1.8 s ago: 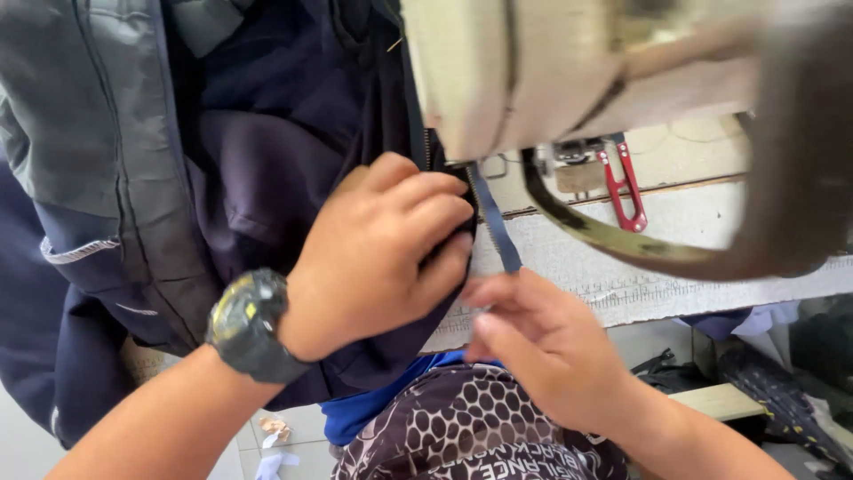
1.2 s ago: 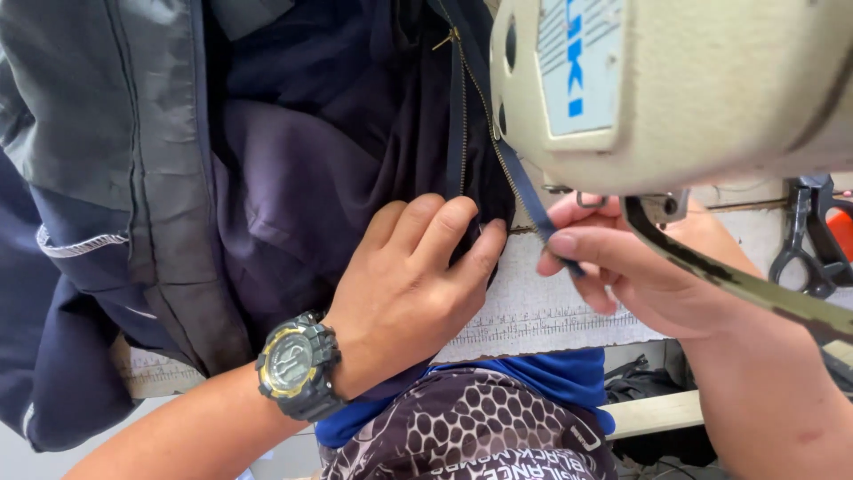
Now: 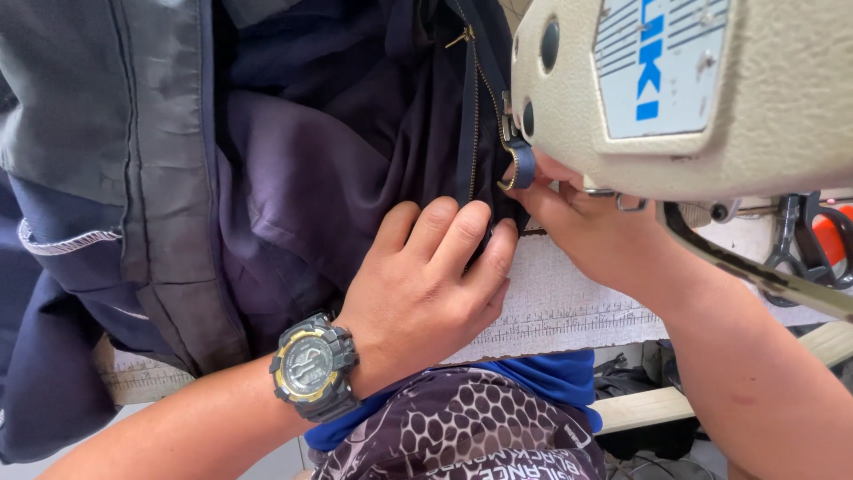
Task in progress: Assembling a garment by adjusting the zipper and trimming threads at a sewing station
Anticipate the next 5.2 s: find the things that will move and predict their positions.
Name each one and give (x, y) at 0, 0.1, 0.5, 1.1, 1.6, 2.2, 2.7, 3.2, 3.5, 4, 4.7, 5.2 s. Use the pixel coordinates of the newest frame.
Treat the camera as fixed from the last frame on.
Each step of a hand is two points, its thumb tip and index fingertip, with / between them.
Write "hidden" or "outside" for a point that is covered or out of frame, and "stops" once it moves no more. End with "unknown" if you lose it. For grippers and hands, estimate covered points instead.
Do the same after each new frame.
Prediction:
left hand: (504, 260)/(505, 223) (504, 257)/(505, 223) (483, 254)/(499, 222) (470, 215)/(484, 195) (475, 223)/(492, 201) (513, 271)/(499, 226) (519, 265)/(511, 218) (511, 267)/(510, 215) (527, 268)/(514, 209) (464, 163)/(419, 111) (479, 81)/(458, 85) (510, 271)/(483, 248)
right hand: (539, 187)/(527, 172) (528, 184)/(540, 187) (509, 193)/(516, 204) (532, 232)/(561, 217) (498, 236)/(529, 248) (522, 286)/(543, 302) (518, 289)/(537, 301) (561, 240)/(530, 206) (551, 236)/(528, 219) (546, 231)/(528, 224) (547, 237)/(526, 229) (542, 237)/(521, 218)

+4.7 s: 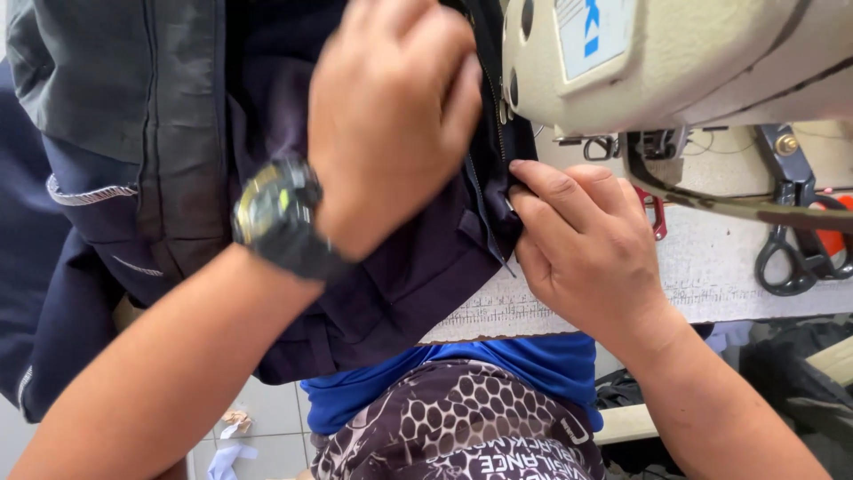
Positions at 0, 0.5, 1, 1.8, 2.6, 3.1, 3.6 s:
navy garment with grey lining and zipper: (283, 149) (291, 148) (293, 147) (296, 150) (284, 148) (267, 123) (276, 131)
left hand: (471, 56)/(451, 59) (500, 243)/(474, 220) (498, 242)/(479, 215) (499, 242)/(487, 207) (494, 240)/(490, 176) (496, 208)/(492, 141) (498, 200)/(492, 155)
right hand: (537, 212)/(517, 204) (532, 213)/(513, 194) (519, 251)/(526, 238) (509, 247)/(533, 264) (497, 248)/(522, 268) (493, 215)/(525, 229) (503, 224)/(511, 207)

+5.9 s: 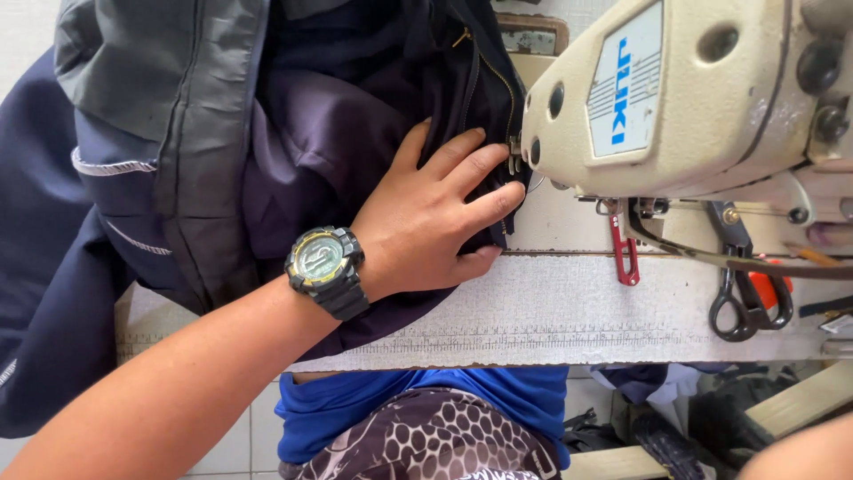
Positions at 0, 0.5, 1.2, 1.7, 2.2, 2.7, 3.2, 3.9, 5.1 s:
navy garment with grey lining and zipper: (307, 153) (266, 152) (218, 236) (198, 241) (200, 242) (192, 245) (205, 248) (217, 236) (201, 241)
red thread snips: (622, 245) (622, 245) (611, 240) (482, 322) (426, 306) (453, 302) (509, 273) hidden (587, 254)
left hand: (496, 249)/(515, 192) (472, 216)/(477, 126) (417, 350)/(415, 293) (411, 357)/(399, 312) (407, 355)/(398, 314) (365, 341)/(363, 326) (418, 395)/(412, 338) (382, 153)/(366, 160) (375, 92)/(381, 101)

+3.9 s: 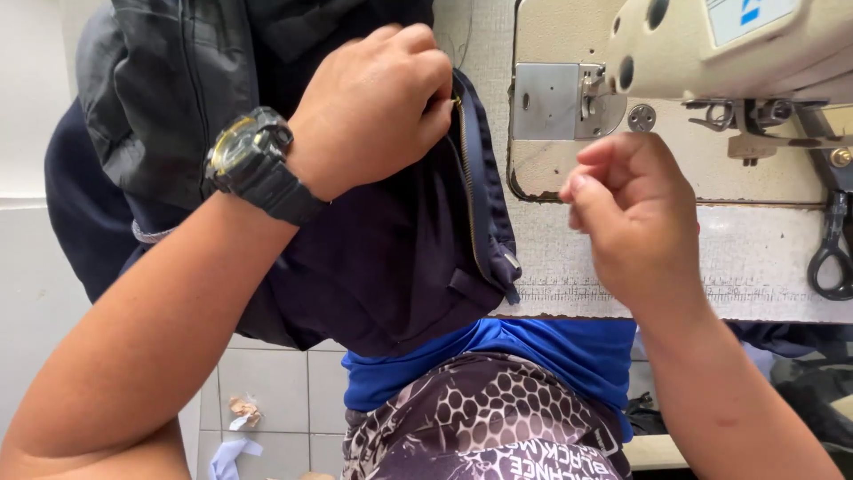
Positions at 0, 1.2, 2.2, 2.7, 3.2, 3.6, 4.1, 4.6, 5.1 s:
navy garment with grey lining and zipper: (293, 180) (279, 184) (309, 170) (313, 166) (306, 174) (305, 179) (306, 173) (318, 166) (339, 179)
left hand: (444, 96)/(429, 105) (436, 38)/(442, 46) (489, 215)/(474, 216) (470, 201)/(465, 192) (461, 154)/(473, 138) (525, 238)/(503, 243) (433, 163)/(497, 97) (479, 157)/(468, 172) (489, 162)/(458, 157)
right hand: (563, 185)/(569, 176) (462, 202)/(491, 223) (527, 260)/(531, 248) (530, 256)/(532, 248) (532, 256)/(537, 232) (530, 266)/(547, 236) (530, 270)/(540, 251) (521, 283)/(530, 259) (562, 299)/(557, 260)

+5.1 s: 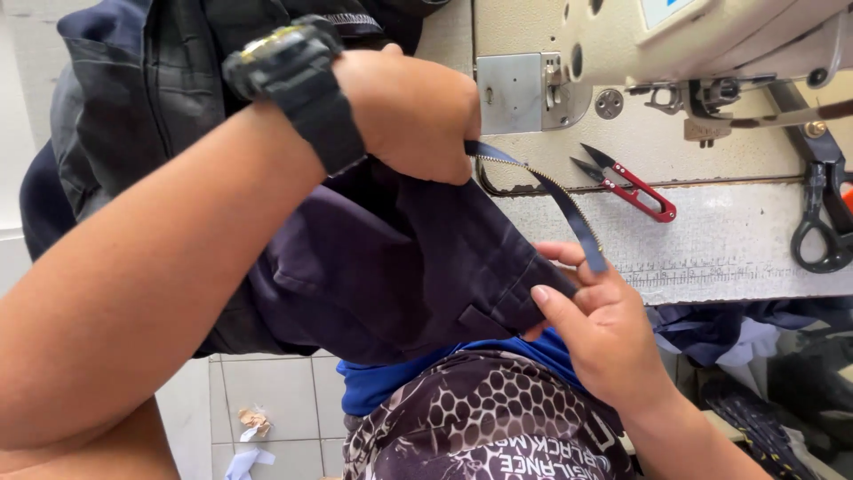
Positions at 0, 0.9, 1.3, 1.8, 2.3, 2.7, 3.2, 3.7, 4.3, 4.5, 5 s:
navy garment with grey lining and zipper: (300, 187) (272, 181) (277, 176) (271, 183) (267, 187) (273, 181) (283, 187) (306, 166) (316, 173) (320, 170) (342, 180)
left hand: (450, 159)/(420, 155) (412, 219)/(394, 195) (394, 145)/(393, 166) (397, 162)/(392, 166) (394, 157)/(406, 148) (395, 174)/(372, 155) (379, 201)/(385, 81) (445, 270)/(465, 199) (486, 266)/(472, 183) (473, 287)/(481, 162) (491, 319)/(493, 179)
right hand: (539, 292)/(533, 252) (511, 272)/(517, 263) (498, 193)/(491, 179) (426, 151)/(430, 162) (453, 195)/(441, 168) (472, 215)/(460, 190) (495, 218)/(484, 197) (595, 262)/(601, 247) (556, 338)/(547, 334) (535, 338)/(550, 362) (562, 317)/(572, 283)

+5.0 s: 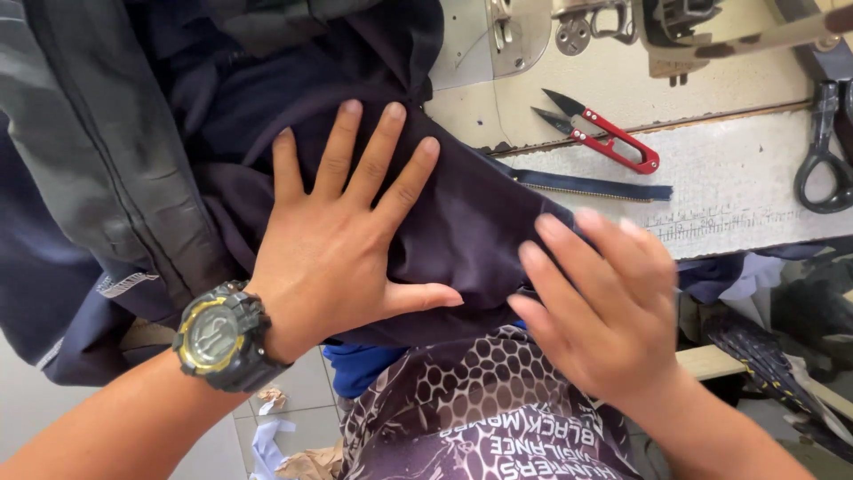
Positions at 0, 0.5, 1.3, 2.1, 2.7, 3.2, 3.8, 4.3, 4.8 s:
navy garment with grey lining and zipper: (253, 167) (215, 157) (239, 139) (262, 151) (258, 163) (251, 181) (255, 164) (245, 180) (237, 188)
left hand: (454, 301)/(434, 144) (418, 199)/(408, 165) (414, 205)/(409, 164) (411, 203)/(408, 163) (411, 200)/(408, 162) (519, 248)/(511, 256) (518, 281)/(513, 278) (431, 352)/(438, 336) (401, 392)/(399, 358)
right hand: (527, 294)/(537, 254) (529, 210)/(540, 178) (545, 188)/(532, 180) (743, 169)/(739, 153) (621, 238)/(639, 221) (564, 298)/(574, 311) (543, 316)/(560, 283) (501, 344)/(513, 321) (450, 408)/(468, 331)

